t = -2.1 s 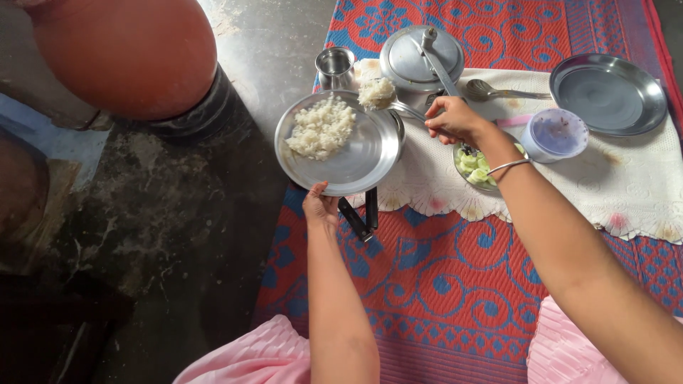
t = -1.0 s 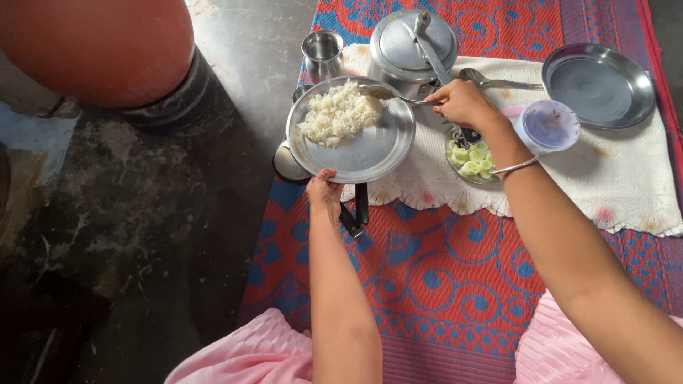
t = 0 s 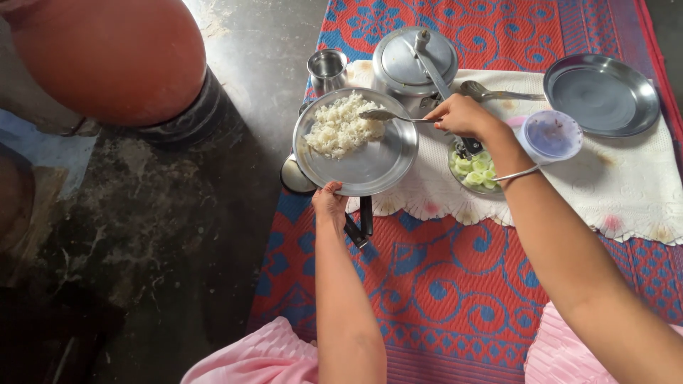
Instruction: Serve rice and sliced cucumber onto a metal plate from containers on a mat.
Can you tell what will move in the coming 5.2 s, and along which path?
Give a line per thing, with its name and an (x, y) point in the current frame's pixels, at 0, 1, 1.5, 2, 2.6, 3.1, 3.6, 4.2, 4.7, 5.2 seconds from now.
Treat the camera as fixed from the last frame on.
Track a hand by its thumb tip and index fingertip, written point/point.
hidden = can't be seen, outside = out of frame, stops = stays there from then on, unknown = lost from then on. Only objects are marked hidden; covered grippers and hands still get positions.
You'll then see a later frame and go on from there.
steel plate with rice: (355, 142) (355, 143) (356, 141) (356, 142) (349, 143) (326, 137) (317, 123) (316, 106) (306, 103) (295, 105)
slotted steel serving spoon: (414, 119) (417, 128) (415, 127) (419, 121) (433, 113) (431, 116) (410, 135) (388, 136) (375, 131) (374, 136)
left hand: (335, 182)/(334, 184) (333, 183)/(333, 185) (335, 183)/(335, 185) (338, 183)/(337, 185) (332, 185)/(332, 187) (317, 183)/(316, 183) (309, 168)/(309, 167) (310, 149)/(310, 147) (303, 145)/(302, 145) (294, 148)/(292, 150)
right hand: (437, 126)/(425, 117) (437, 129)/(432, 122) (433, 131)/(427, 127) (437, 124)/(432, 122) (445, 117)/(437, 123) (444, 117)/(438, 119) (421, 138)/(413, 132) (404, 141)/(397, 135) (389, 137)/(389, 138) (368, 134)/(368, 137)

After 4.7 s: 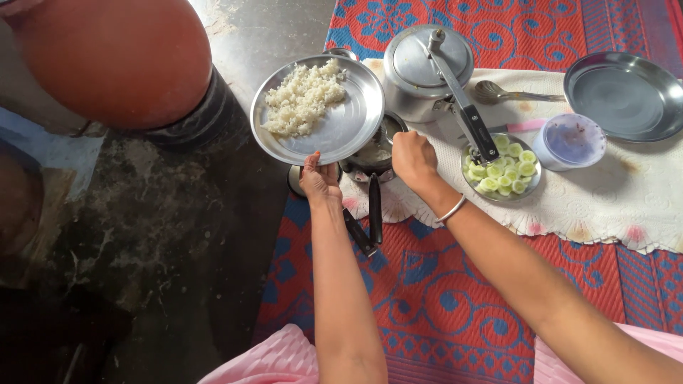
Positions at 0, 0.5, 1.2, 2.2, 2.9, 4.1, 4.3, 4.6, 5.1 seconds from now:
steel plate with rice: (317, 111) (306, 113) (302, 124) (313, 158) (359, 149) (370, 145) stops
slotted steel serving spoon: (390, 141) (387, 145) (385, 149) (429, 139) (423, 129) (437, 129) (437, 126) (437, 129) (418, 130)
left hand: (315, 154)/(314, 154) (305, 157)/(303, 159) (301, 168)/(301, 169) (315, 202)/(311, 200) (345, 193)/(345, 192) (357, 186)/(354, 186) stops
right hand: (404, 147)/(404, 148) (382, 143)/(382, 146) (388, 150)/(386, 151) (448, 154)/(443, 146) (438, 139)/(431, 131) (456, 134)/(448, 129) (458, 135)/(451, 126) (457, 135)/(447, 129) (443, 141)/(435, 135)

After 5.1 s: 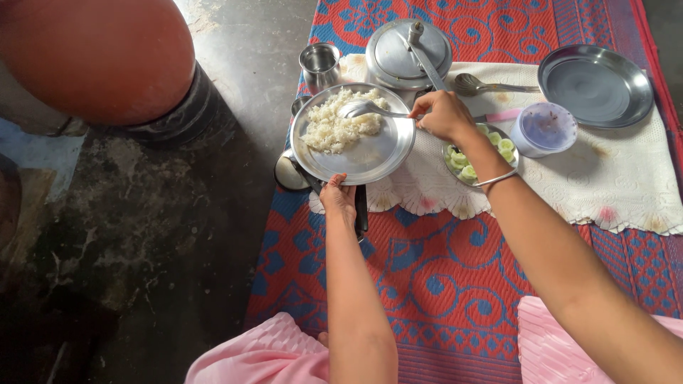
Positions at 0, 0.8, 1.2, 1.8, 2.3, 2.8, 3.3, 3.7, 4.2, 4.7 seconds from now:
slotted steel serving spoon: (395, 114) (374, 129) (378, 138) (372, 134) (369, 134) (399, 135) (412, 120) (417, 118) (412, 124) (419, 115)
right hand: (418, 124)/(410, 119) (396, 137)/(387, 133) (403, 143)/(388, 140) (397, 137)/(385, 136) (395, 135)/(381, 134) (424, 135)/(413, 128) (440, 128)/(431, 121) (437, 124)/(433, 123) (434, 128)/(429, 128) (445, 121)/(442, 121)

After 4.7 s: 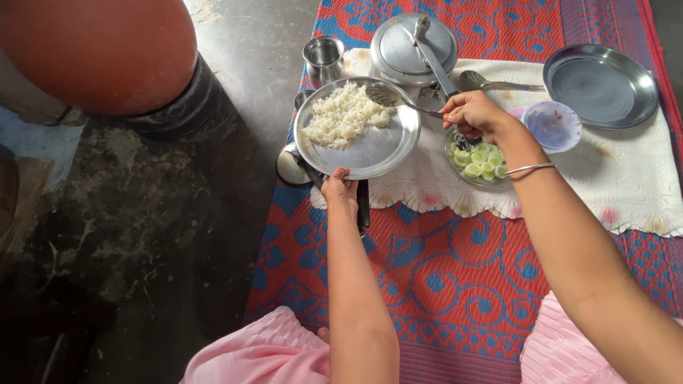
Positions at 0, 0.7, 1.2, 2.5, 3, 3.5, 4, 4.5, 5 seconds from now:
steel plate with rice: (357, 128) (357, 129) (359, 129) (357, 125) (357, 125) (363, 104) (413, 81) (526, 98) (643, 155)
slotted steel serving spoon: (420, 109) (414, 115) (410, 116) (397, 117) (414, 102) (425, 97) (490, 89) (593, 112) outside
left hand: (340, 170)/(340, 170) (340, 170)/(341, 170) (340, 170)/(341, 170) (342, 167)/(342, 168) (340, 167)/(342, 168) (340, 152)/(345, 154) (375, 133)/(376, 133) (477, 142)/(478, 139) (578, 204)/(578, 194)
right hand: (446, 115)/(443, 115) (435, 121)/(431, 120) (431, 122)/(426, 121) (422, 124)/(418, 124) (427, 119)/(426, 109) (432, 109)/(434, 108) (474, 83)/(472, 90) (586, 106)/(583, 105) outside

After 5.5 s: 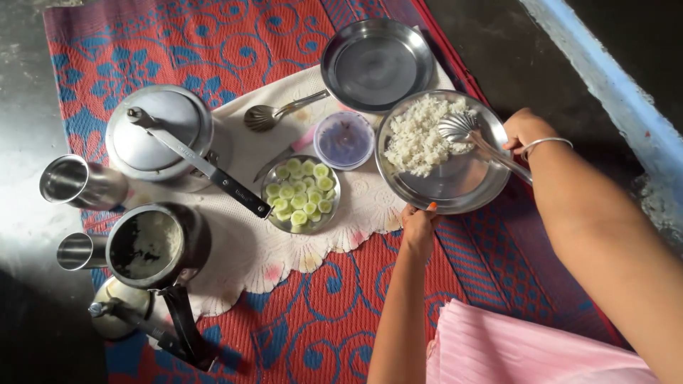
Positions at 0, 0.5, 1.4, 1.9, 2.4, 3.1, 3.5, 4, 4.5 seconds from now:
steel plate with rice: (444, 151) (441, 146) (439, 132) stops
empty steel plate: (377, 65) (377, 65) (375, 45) (369, 37) (340, 46) (174, 168) (181, 203) (173, 208) (163, 237)
slotted steel serving spoon: (489, 150) (484, 147) (470, 123) stops
left hand: (433, 204)/(433, 196) (420, 195)/(423, 199) (380, 91)/(380, 103) (385, 84)/(379, 95) (334, 91)/(330, 113) (196, 225)/(188, 229) (190, 254)/(185, 255) (178, 245)/(168, 265) (274, 123)/(261, 122)
right hand: (506, 144)/(512, 140) (500, 138)/(497, 132) (426, 70)/(439, 62) (427, 50)/(443, 38) (421, 41)/(423, 36) (267, 130)/(270, 114) (265, 160)/(267, 147) (251, 153)/(263, 151) (284, 105)/(302, 106)

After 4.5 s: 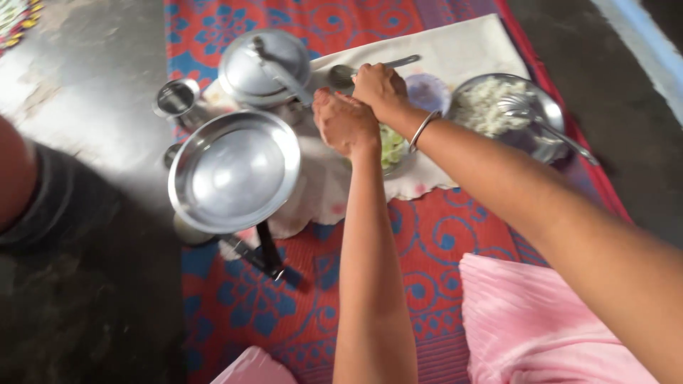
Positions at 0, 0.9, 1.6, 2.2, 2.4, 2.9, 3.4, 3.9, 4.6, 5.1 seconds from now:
empty steel plate: (235, 172) (235, 172) (235, 172) (235, 172) (235, 172) (234, 172) (203, 196) (171, 207) (150, 228) (149, 232)
slotted steel serving spoon: (549, 129) (523, 125) (505, 88) (308, 164) (266, 180) (251, 168) (246, 164) (254, 161) (245, 179) (218, 189)
left hand: (341, 93)/(329, 91) (513, 162)/(503, 158) (458, 140)/(451, 136) (289, 143)/(285, 141) (241, 172)/(226, 173) (238, 199)/(234, 211) (207, 235)/(210, 235) (185, 245)/(177, 254) (155, 270)/(156, 274) (142, 273)/(156, 271)
right hand: (349, 80)/(364, 85) (528, 151)/(530, 145) (510, 135)/(513, 129) (353, 167)/(343, 166) (318, 164)/(316, 166) (309, 154)/(309, 158) (287, 128)/(301, 145) (295, 128)/(305, 142) (300, 145)/(301, 148) (261, 143)/(266, 149)

